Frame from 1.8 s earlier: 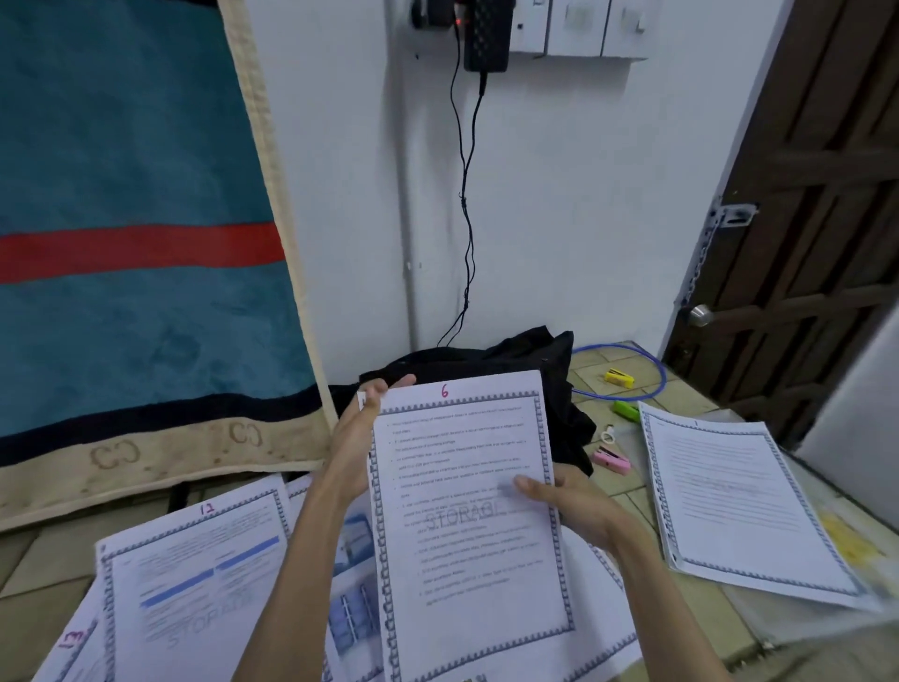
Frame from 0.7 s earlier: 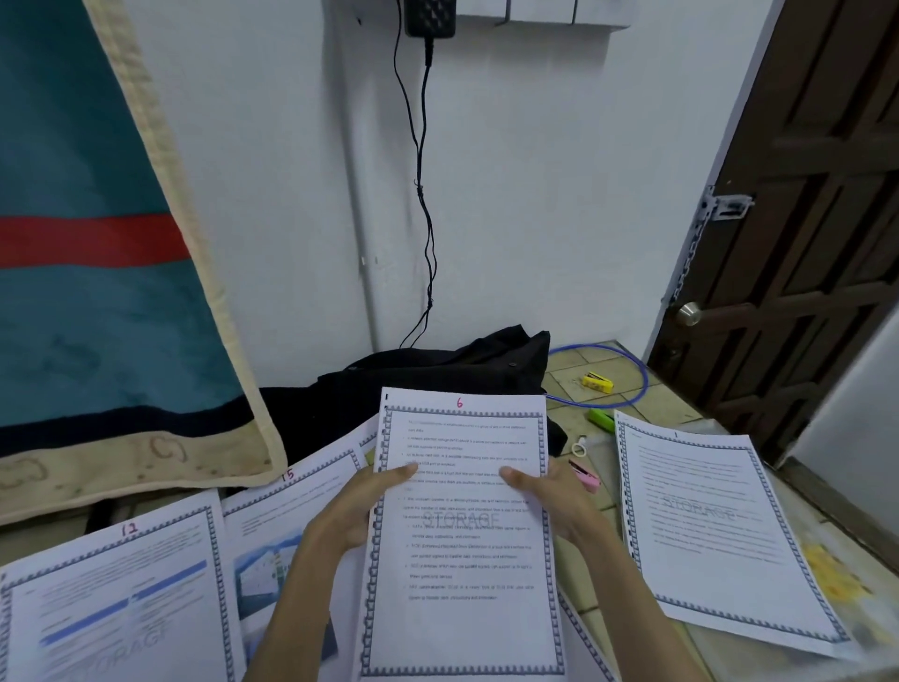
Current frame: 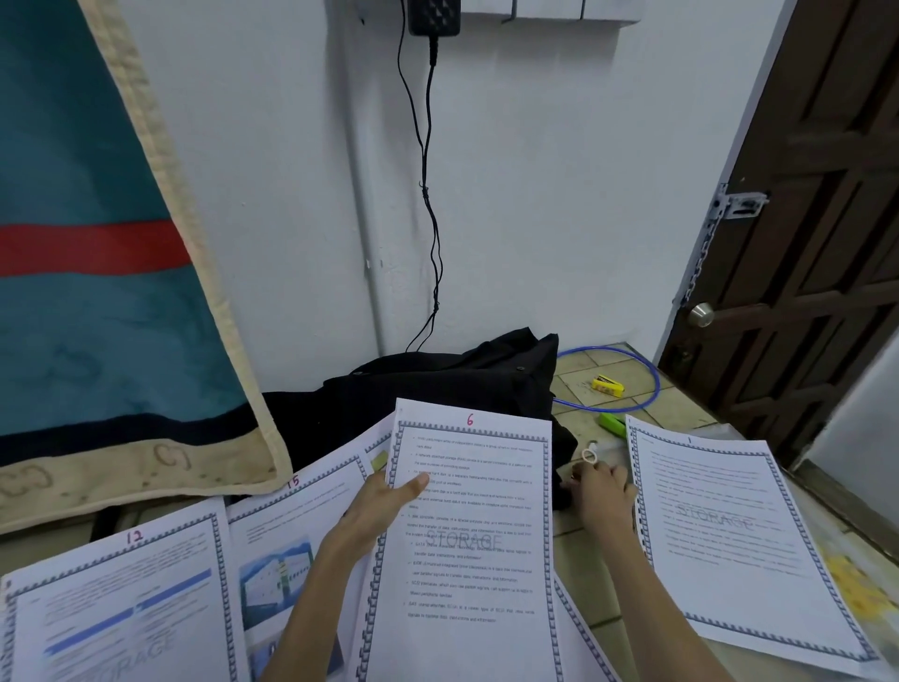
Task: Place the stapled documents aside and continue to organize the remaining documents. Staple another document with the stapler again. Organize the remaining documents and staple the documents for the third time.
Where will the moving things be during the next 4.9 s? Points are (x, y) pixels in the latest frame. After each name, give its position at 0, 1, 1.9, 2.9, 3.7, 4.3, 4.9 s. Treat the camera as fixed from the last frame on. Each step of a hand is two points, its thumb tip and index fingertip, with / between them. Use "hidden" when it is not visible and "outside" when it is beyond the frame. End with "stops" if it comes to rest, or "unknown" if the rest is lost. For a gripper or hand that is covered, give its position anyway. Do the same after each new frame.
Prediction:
paper packet numbered 6: (464, 551) (478, 585) (478, 600) (479, 598) (457, 600) (489, 499) (730, 512)
pink stapler: hidden (452, 412) (442, 402) hidden (589, 461) (580, 480) (572, 497)
left hand: (428, 477)/(426, 465) (451, 498)/(456, 485) (456, 498)/(459, 495) (461, 506)/(460, 506) (422, 514)/(430, 511) (439, 423)/(440, 420) (669, 515)/(646, 445)
right hand: (571, 474)/(581, 463) (428, 442)/(430, 408) (460, 357)/(438, 416) (448, 365)/(464, 420) (569, 459)/(570, 464) (560, 456)/(539, 459) (816, 530)/(803, 474)

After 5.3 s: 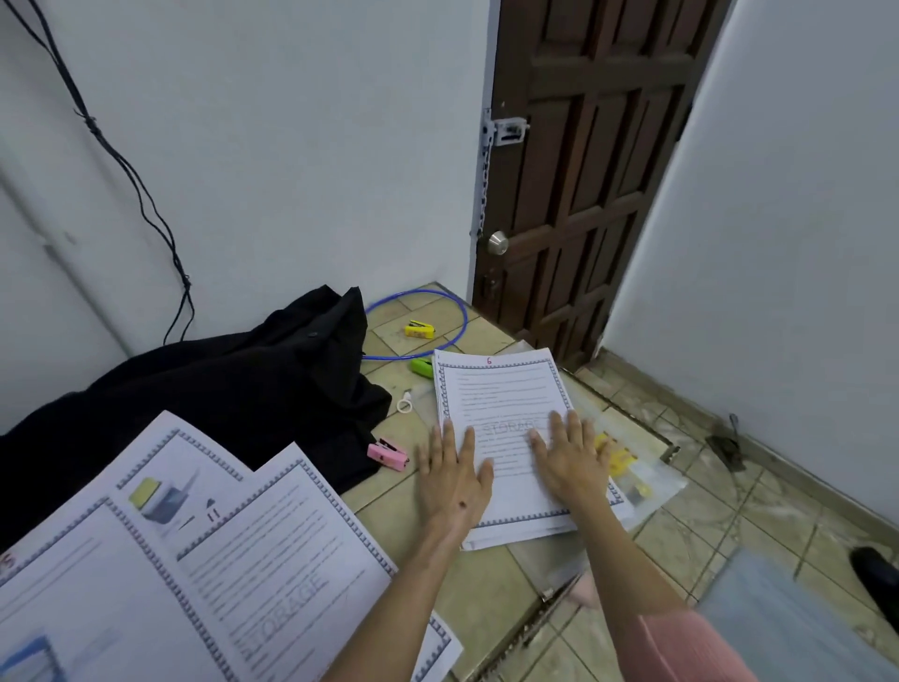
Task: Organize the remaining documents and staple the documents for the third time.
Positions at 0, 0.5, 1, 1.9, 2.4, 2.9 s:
paper packet numbered 6: (514, 436) (491, 448) stops
printed pages numbered 11: (295, 577) (295, 577) (295, 577) (281, 641) (219, 537) (120, 516)
left hand: (489, 450)/(465, 419) (428, 458)/(410, 417) outside/(36, 666) outside/(16, 661) outside/(128, 627) outside
right hand: (536, 430)/(556, 412) (495, 419)/(512, 392) (84, 657)/(129, 570) (290, 529)/(310, 524) (253, 406)/(273, 406) (188, 372)/(225, 375)

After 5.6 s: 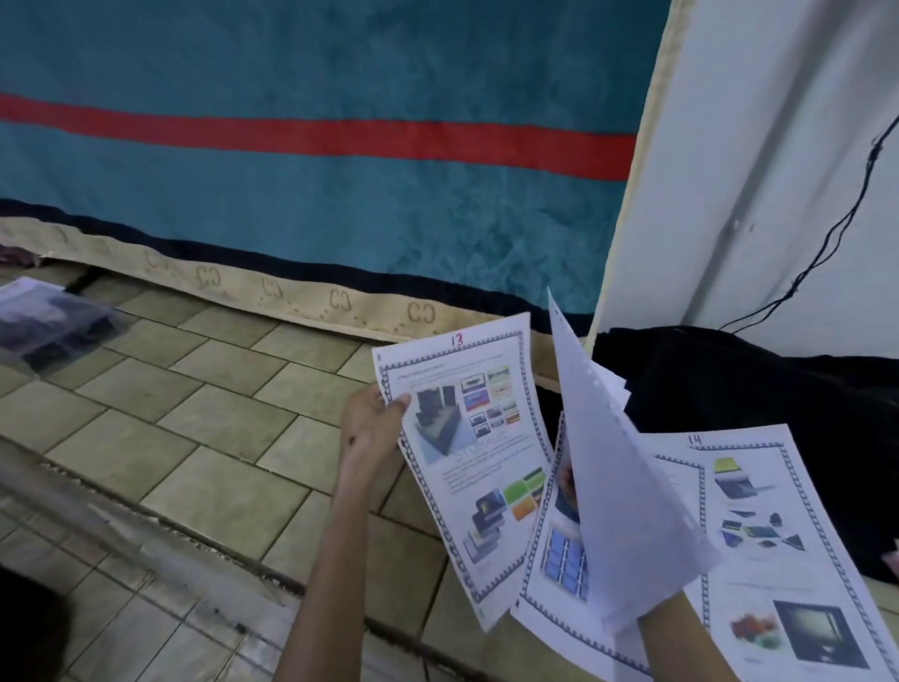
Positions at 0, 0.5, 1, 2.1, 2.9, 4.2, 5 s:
printed pages numbered 11: hidden hidden (547, 493) (707, 528) (773, 531) (587, 545) (642, 419)
printed sheet numbered 13: (471, 457) (427, 415) (465, 494) hidden hidden hidden hidden
printed sheet numbered 14: (780, 555) (780, 555) (780, 555) (780, 555) (780, 555) (721, 665) hidden
printed sheet numbered 15: (576, 562) (576, 562) (576, 562) (576, 562) (591, 537) hidden hidden
left hand: (403, 395)/(410, 391) (339, 331)/(343, 324) (410, 396)/(430, 413) (608, 492)/(609, 502) (611, 526)/(598, 462) (556, 471)/(545, 443) (594, 374)/(568, 345)

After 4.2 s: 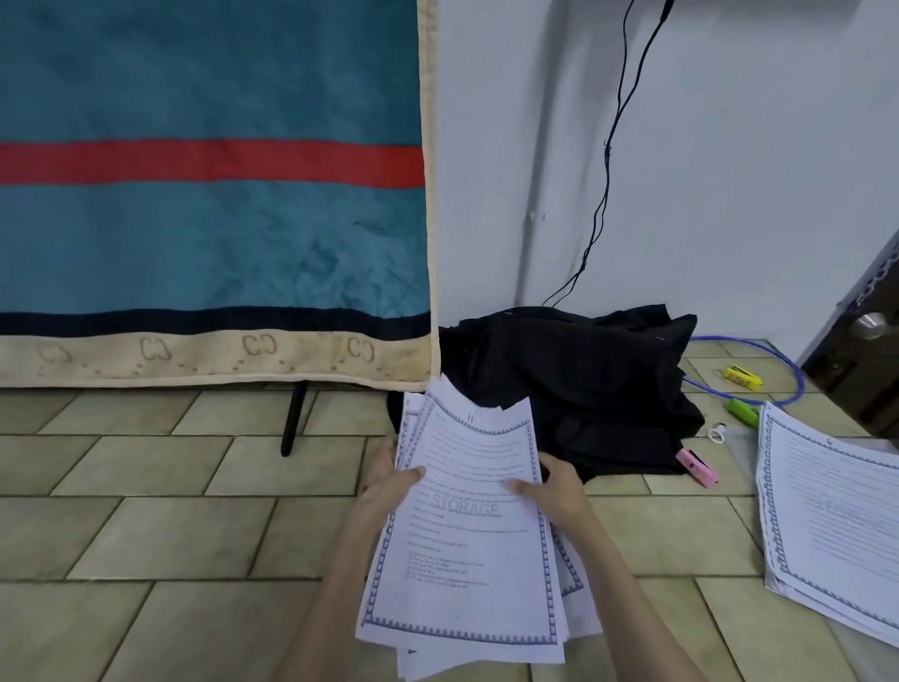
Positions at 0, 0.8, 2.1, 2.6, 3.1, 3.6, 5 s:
pink stapler: (697, 467) (697, 467) (697, 467) (697, 467) (697, 467) (697, 467) (649, 385)
printed pages numbered 11: (466, 527) (479, 400) (479, 407) (555, 468) (620, 527) (593, 520) (621, 542)
left hand: (425, 469)/(412, 444) (430, 369)/(402, 348) (442, 435)/(430, 424) (491, 345)/(503, 337) (571, 387)/(584, 382) (569, 438)/(574, 434) (598, 453)/(608, 448)
right hand: (501, 480)/(509, 458) (514, 422)/(521, 385) (498, 452)/(506, 427) (596, 502)/(590, 466) (681, 478)/(666, 465) (726, 440)/(730, 442) (663, 360)/(679, 366)

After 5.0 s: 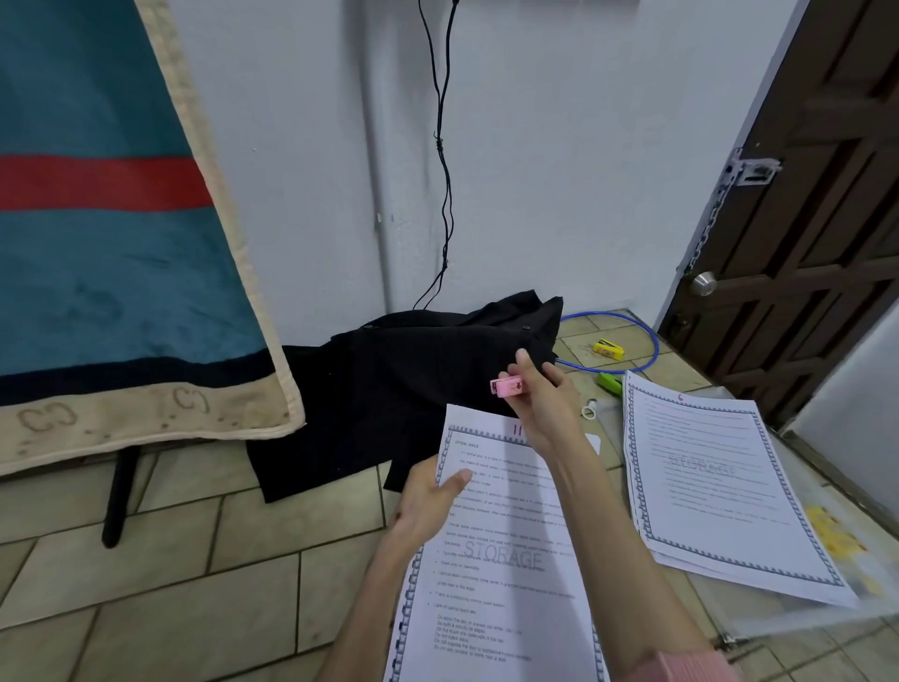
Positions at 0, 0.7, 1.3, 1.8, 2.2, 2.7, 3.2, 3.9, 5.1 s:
pink stapler: (508, 385) (488, 387) (478, 386) (483, 391) (486, 394) (491, 398) hidden hidden hidden
printed pages numbered 11: (499, 555) (501, 557) (505, 554) (503, 552) (507, 554) (514, 560) (514, 562) (512, 560) (474, 518)
left hand: (469, 466)/(479, 457) (478, 464)/(489, 460) (483, 460)/(493, 455) (485, 462)/(493, 459) (485, 467)/(493, 463) (490, 471)/(503, 467) (492, 473)/(503, 469) (493, 475)/(503, 471) (452, 432)/(464, 423)
right hand: (517, 358)/(535, 360) (526, 347)/(477, 375) (509, 350)/(468, 391) (486, 338)/(483, 396) (485, 350)/(488, 404) (507, 352)/(481, 404) (499, 351)/(481, 400) (482, 351)/(490, 403) (590, 437)/(589, 436)

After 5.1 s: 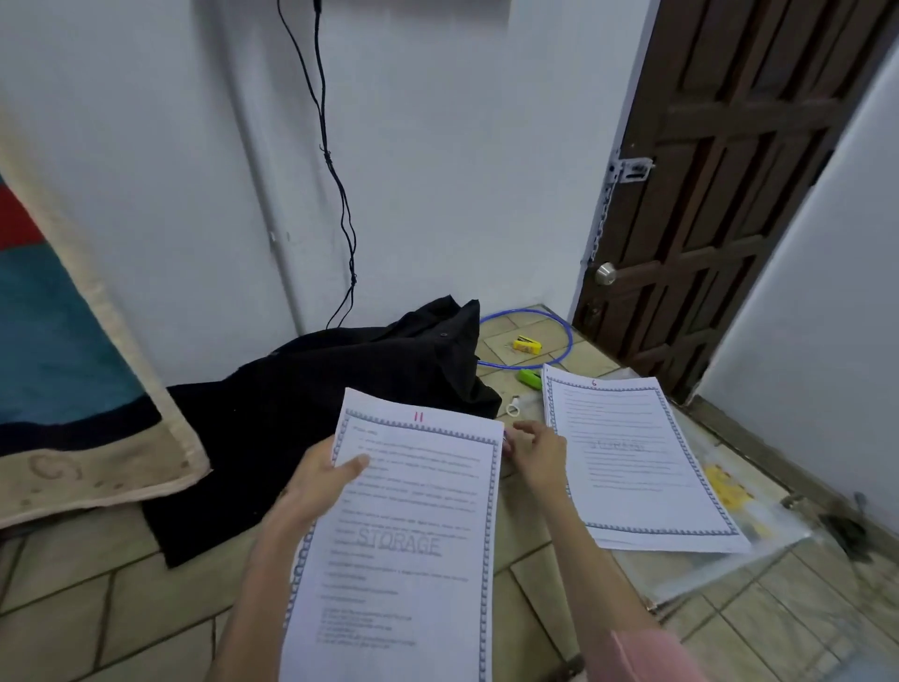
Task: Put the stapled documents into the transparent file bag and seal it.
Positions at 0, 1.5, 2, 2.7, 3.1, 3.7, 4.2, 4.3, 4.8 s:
printed pages numbered 11: (400, 541) (629, 456) (625, 435) (327, 496) (326, 533) (323, 636) (335, 631) (332, 611) (332, 611)
left hand: (369, 455)/(382, 443) (565, 423)/(542, 408) (559, 403)/(560, 390) (283, 485)/(262, 470) (305, 517)/(281, 495) (299, 605)/(227, 587) (298, 596)/(283, 546) (313, 577)/(289, 533) (557, 494)/(565, 489)
right hand: (513, 435)/(513, 434) (665, 441)/(672, 442) (653, 422)/(642, 414) (393, 479)/(388, 457) (381, 505)/(387, 471) (383, 547)/(398, 487) (407, 525)/(406, 494) (482, 488)/(474, 463) (617, 456)/(600, 479)

